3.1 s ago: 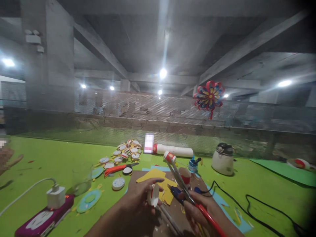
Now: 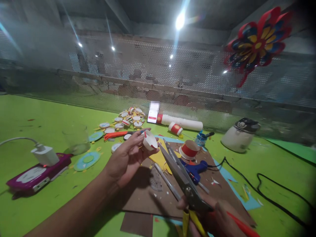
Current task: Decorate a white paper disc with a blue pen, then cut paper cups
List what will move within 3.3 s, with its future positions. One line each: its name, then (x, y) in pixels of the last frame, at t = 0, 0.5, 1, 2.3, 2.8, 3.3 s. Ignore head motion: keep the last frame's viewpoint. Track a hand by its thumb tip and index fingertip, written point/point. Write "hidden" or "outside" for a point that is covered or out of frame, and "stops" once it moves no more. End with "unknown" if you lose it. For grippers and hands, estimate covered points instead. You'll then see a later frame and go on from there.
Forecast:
small cut red-and-white paper cup base: (150, 141) (147, 141) (144, 136) (149, 138) (147, 140) (149, 141)
left hand: (144, 137)/(149, 129) (142, 135)/(145, 130) (139, 130)/(144, 128) (143, 137)/(148, 123) (144, 134)/(150, 131) (143, 135)/(151, 129)

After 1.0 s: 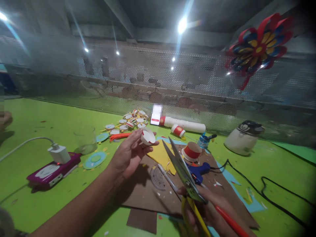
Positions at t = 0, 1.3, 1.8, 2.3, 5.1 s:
small cut red-and-white paper cup base: (148, 138) (153, 139) (152, 141) (154, 142) (152, 146)
left hand: (143, 132)/(148, 130) (147, 139)/(153, 125) (148, 135)/(154, 133) (148, 136)/(155, 131) (153, 141)/(152, 140)
right hand: (198, 198)/(179, 197) (211, 190)/(176, 199) (186, 204)/(176, 195) (199, 200)/(173, 201) (198, 189)/(180, 193)

